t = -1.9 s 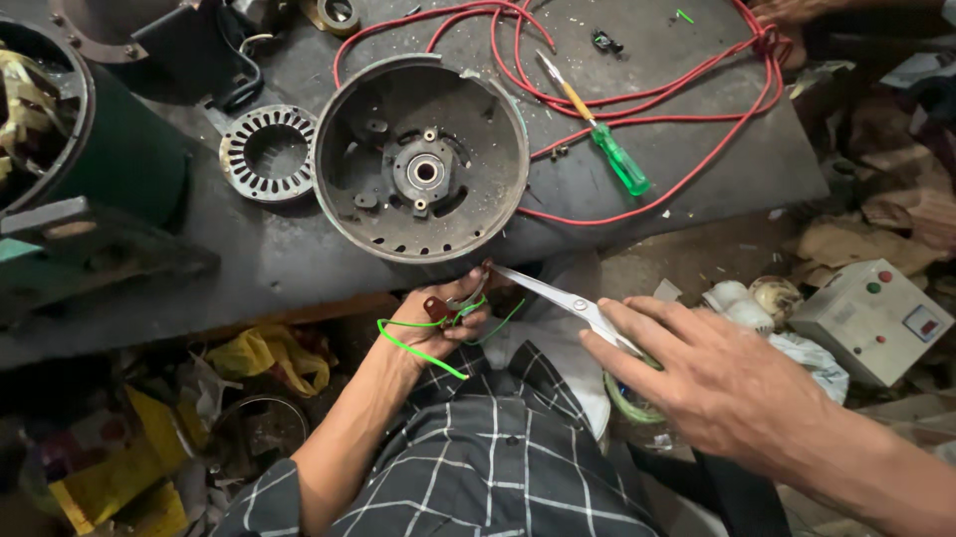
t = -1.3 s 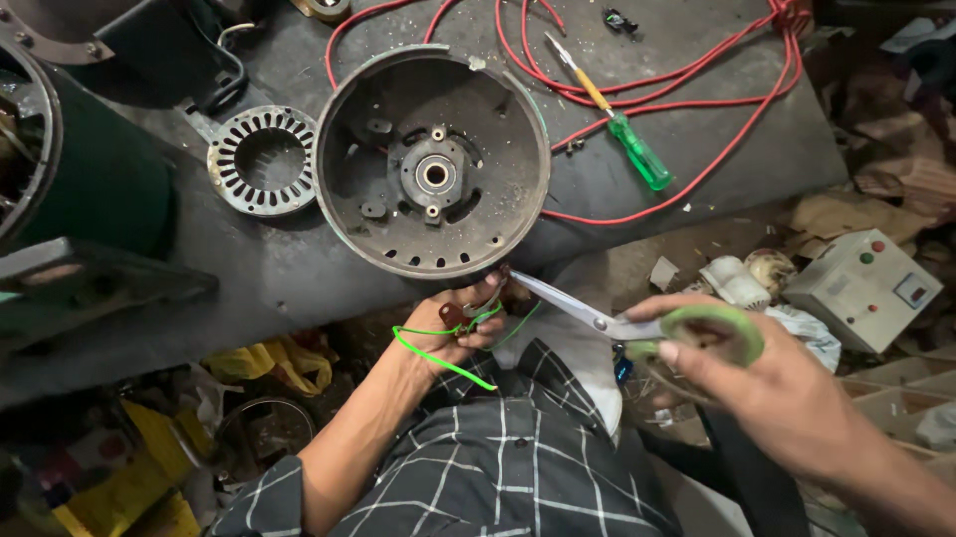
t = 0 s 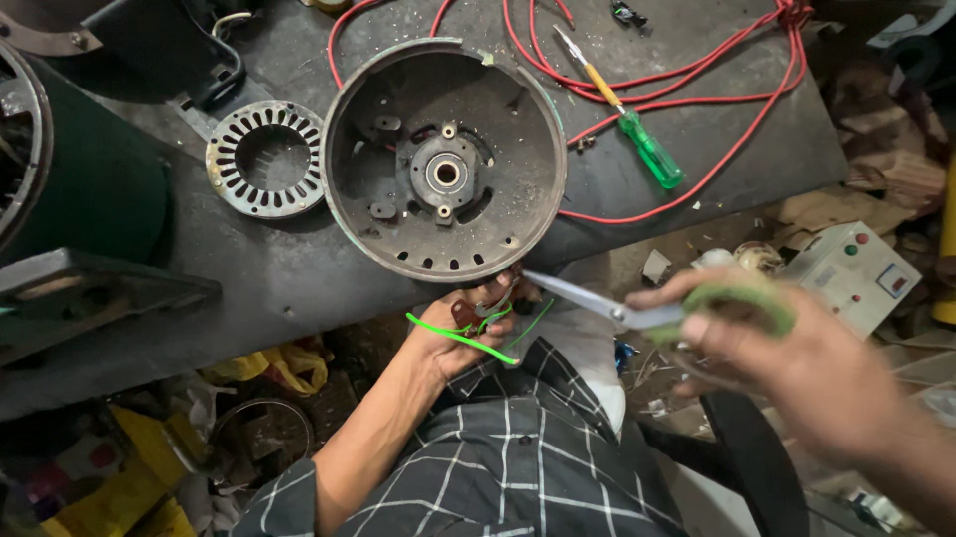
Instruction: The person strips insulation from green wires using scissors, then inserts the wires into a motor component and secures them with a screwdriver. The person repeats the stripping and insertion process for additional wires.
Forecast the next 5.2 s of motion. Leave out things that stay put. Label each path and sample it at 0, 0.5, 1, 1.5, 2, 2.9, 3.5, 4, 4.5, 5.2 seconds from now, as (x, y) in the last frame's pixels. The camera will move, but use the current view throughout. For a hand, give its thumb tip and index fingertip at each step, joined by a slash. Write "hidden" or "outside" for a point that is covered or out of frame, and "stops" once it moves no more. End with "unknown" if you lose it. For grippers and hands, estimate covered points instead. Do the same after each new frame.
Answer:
green-handled scissors: (621, 315) (618, 320) (625, 312) (628, 318) (620, 336) (619, 337) (621, 335) (637, 311) (632, 319) (632, 318)
left hand: (499, 281)/(513, 276) (500, 282)/(512, 280) (500, 272)/(516, 271) (502, 278)/(516, 274) (492, 297)/(511, 296) (497, 291)/(515, 286) (505, 286)/(511, 286) (496, 288)/(514, 284) stops
right hand: (691, 327)/(663, 306) (688, 435)/(650, 392) (722, 302)/(738, 232) (725, 371)/(666, 321) (699, 403)/(641, 346) (679, 424)/(637, 344) (701, 430)/(638, 346) (719, 321)/(661, 308) (759, 368)/(700, 309) (735, 399)/(653, 340)

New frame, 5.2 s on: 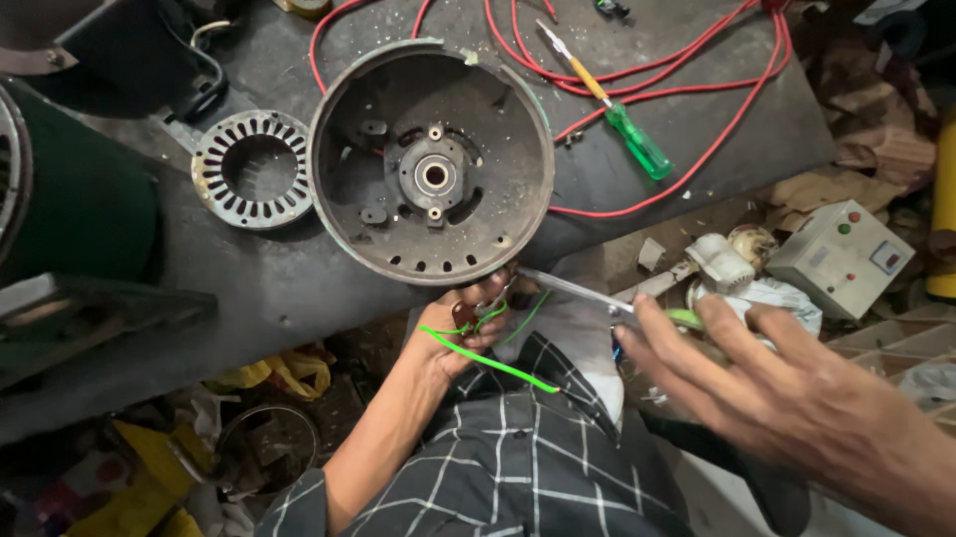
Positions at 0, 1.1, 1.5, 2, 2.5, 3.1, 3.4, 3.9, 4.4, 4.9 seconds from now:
right hand: (713, 382)/(635, 329) (695, 349)/(643, 304) (705, 292)/(659, 307) (684, 432)/(671, 300) (717, 367)/(655, 306) (673, 368)/(641, 324) (679, 385)/(629, 321) (671, 356)/(636, 319) (670, 388)/(606, 307) (735, 321)/(718, 250)

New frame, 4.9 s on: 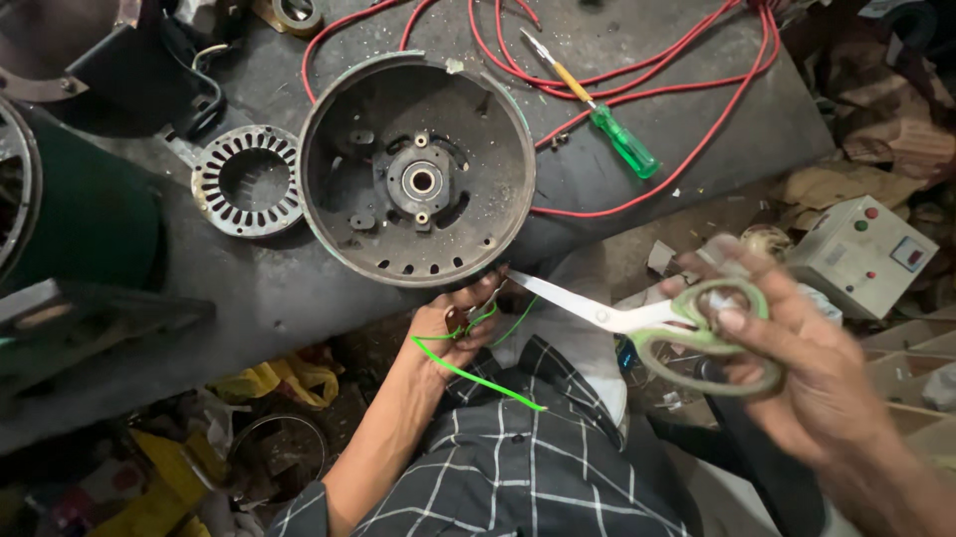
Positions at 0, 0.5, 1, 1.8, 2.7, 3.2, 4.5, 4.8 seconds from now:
right hand: (729, 313)/(712, 244) (677, 343)/(663, 316) (655, 439)/(613, 383) (700, 409)/(674, 294) (651, 362)/(621, 312) (669, 363)/(615, 300) (674, 324)/(630, 330) (705, 367)/(668, 280)

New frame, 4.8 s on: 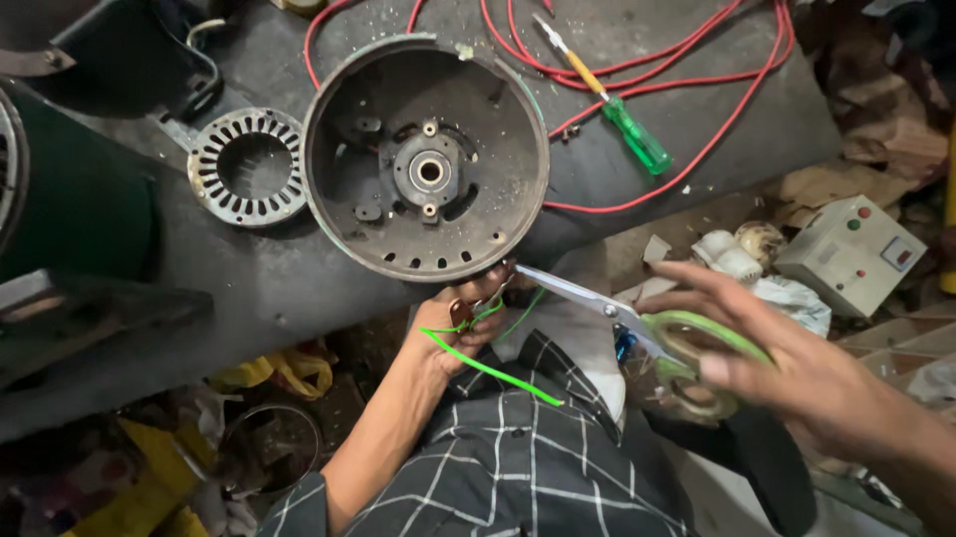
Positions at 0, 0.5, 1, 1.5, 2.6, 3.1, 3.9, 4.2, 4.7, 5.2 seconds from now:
brown switch plate with green wires: (471, 310) (471, 309) (475, 320) (477, 313) (481, 326) (478, 309) (479, 318) (475, 309) (475, 318) (479, 318)
left hand: (490, 278)/(504, 276) (472, 289)/(498, 272) (496, 288)/(504, 286) (478, 287)/(502, 273) (497, 301)/(504, 297) (493, 277)/(508, 269) (491, 290)/(507, 281) (487, 281)/(502, 273) (495, 285)/(505, 281) (493, 286)/(504, 285)
right hand: (710, 365)/(673, 276) (683, 392)/(631, 349) (681, 376)/(688, 356) (682, 316)/(654, 312) (678, 372)/(628, 330) (659, 337)/(639, 310) (690, 314)/(621, 312) (721, 413)/(674, 281) (675, 393)/(642, 341) (697, 304)/(624, 317)

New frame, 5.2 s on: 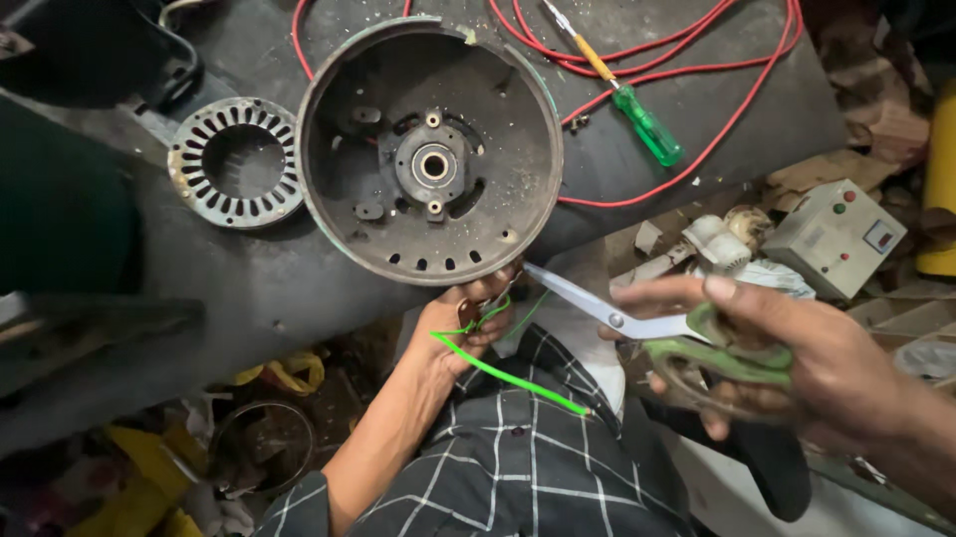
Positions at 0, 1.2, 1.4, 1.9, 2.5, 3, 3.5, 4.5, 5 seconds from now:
green-handled scissors: (620, 321) (637, 308) (629, 321) (712, 277) (570, 271) (574, 270) (569, 274) (612, 251) (664, 251)
brown switch plate with green wires: (480, 310) (480, 316) (478, 309) (474, 339) (503, 356) (506, 355) (508, 355) (504, 287) (506, 272)
left hand: (493, 277)/(505, 276) (498, 282)/(502, 281) (497, 272)/(508, 265) (498, 302)/(529, 274) (536, 327)/(562, 284) (541, 324)/(566, 283) (542, 325)/(570, 288) (531, 299)/(514, 246) (535, 281)/(498, 252)
right hand: (714, 298)/(636, 310) (681, 302)/(638, 302) (674, 321)/(618, 307) (723, 336)/(689, 315) (565, 326)/(557, 316) (573, 319)/(561, 318) (575, 317)/(561, 313) (585, 305)/(590, 269) (697, 307)/(718, 245)

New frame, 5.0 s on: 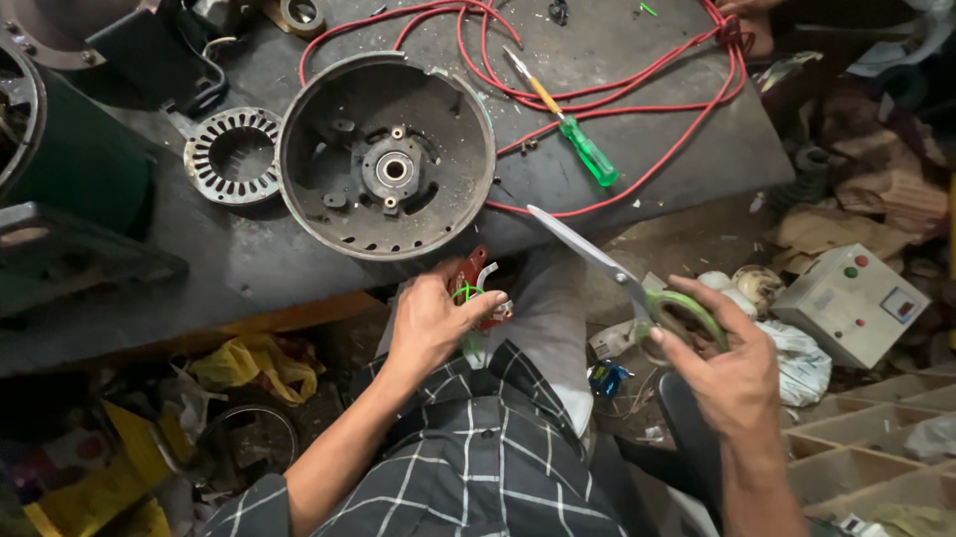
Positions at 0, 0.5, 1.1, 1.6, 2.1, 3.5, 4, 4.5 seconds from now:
green-handled scissors: (623, 279) (608, 300) (596, 281) (579, 281) (600, 306) (596, 303) (600, 296) (603, 294)
brown switch plate with green wires: (475, 288) (471, 282) (477, 286) (486, 290) (499, 296) (479, 301) (478, 305) (489, 276)
left hand: (499, 297)/(471, 271) (491, 290)/(484, 275) (498, 293)/(492, 271) (505, 298)/(493, 278) (515, 318)/(500, 297) (474, 293)/(492, 273) (460, 275)/(491, 262) (470, 257)/(499, 236)
right hand: (654, 334)/(673, 275) (678, 344)/(658, 300) (682, 323)/(629, 283) (687, 341)/(605, 297) (707, 367)/(621, 302) (656, 307)/(618, 295) (705, 339)/(670, 313) (691, 402)/(633, 322)

